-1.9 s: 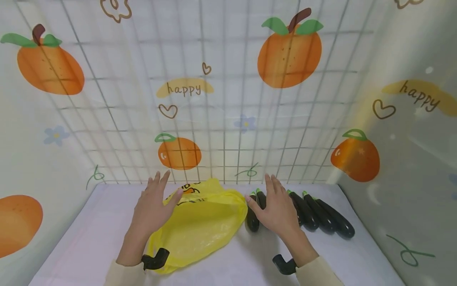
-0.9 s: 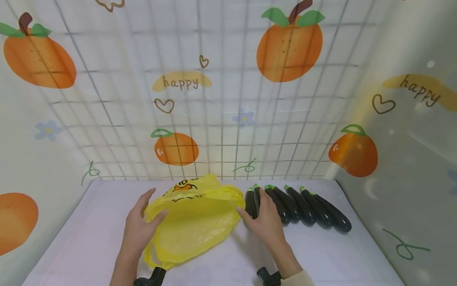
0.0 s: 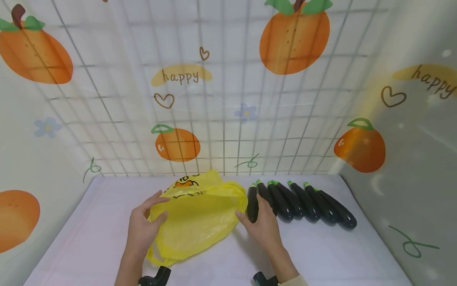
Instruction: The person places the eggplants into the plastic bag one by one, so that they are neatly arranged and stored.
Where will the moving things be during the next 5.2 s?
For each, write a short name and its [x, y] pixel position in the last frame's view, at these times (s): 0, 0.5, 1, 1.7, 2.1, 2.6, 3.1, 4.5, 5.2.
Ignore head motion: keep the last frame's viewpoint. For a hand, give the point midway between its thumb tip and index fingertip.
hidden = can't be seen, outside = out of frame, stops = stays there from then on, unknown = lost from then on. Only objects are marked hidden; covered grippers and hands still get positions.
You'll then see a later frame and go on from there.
dark purple eggplant: [252, 204] [252, 204] [252, 203] [254, 202] [256, 198] [256, 192] [252, 188] [212, 196] [189, 208]
left hand: [186, 203] [185, 203] [181, 202] [181, 201] [180, 201] [180, 200] [178, 200] stops
right hand: [262, 201] [263, 204] [265, 206] [268, 204] [272, 199] [273, 194] [271, 191] [235, 201] [213, 213]

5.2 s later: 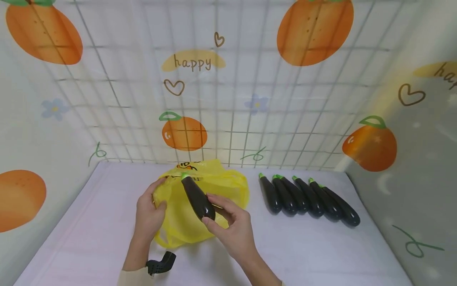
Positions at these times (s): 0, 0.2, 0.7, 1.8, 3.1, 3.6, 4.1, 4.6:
dark purple eggplant: [199, 199] [194, 201] [187, 205] [178, 207] [174, 213] [176, 216] stops
right hand: [221, 205] [217, 207] [210, 209] [197, 206] [194, 214] [204, 206] [224, 194] [257, 181]

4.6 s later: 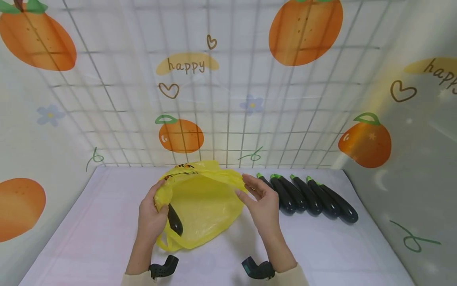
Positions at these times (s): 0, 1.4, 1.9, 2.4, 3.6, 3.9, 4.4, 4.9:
dark purple eggplant: [264, 183] [267, 192] [264, 190] [263, 189] [265, 173] [262, 168] [247, 169] [230, 174]
right hand: [254, 181] [283, 193] [279, 195] [278, 195] [281, 181] [279, 179] [267, 179] [250, 184]

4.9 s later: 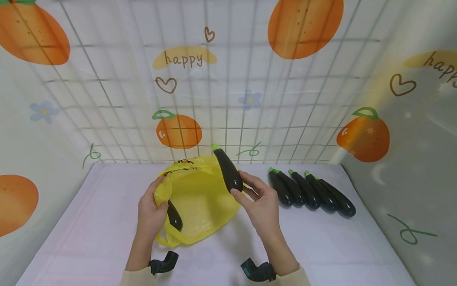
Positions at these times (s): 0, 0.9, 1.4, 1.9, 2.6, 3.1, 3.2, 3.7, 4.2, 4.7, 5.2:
dark purple eggplant: [229, 170] [200, 185] [189, 196] [191, 198] [193, 196] [190, 201] [190, 201] [183, 204] stops
right hand: [249, 180] [224, 193] [215, 202] [217, 202] [218, 201] [213, 204] [213, 205] [205, 206] stops

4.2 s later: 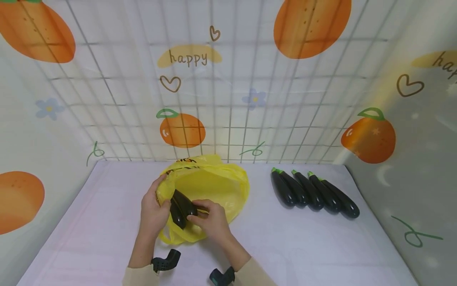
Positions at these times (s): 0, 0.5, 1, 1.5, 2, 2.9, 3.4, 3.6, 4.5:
right hand: [206, 206] [205, 208] [206, 208] [213, 201] [230, 189] [283, 173] [298, 179] [299, 181] [293, 188]

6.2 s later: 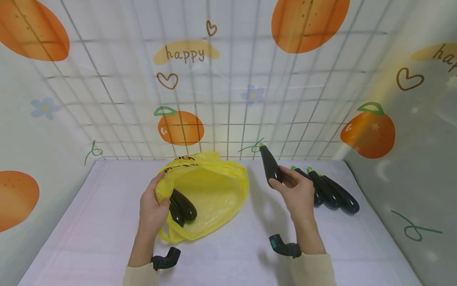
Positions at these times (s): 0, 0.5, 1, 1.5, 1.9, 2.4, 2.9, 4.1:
dark purple eggplant: [271, 164] [267, 161] [257, 163] [237, 168] [220, 175] [204, 188] [199, 190] [195, 199]
right hand: [288, 171] [284, 169] [275, 170] [256, 175] [243, 182] [227, 192] [223, 195] [218, 201]

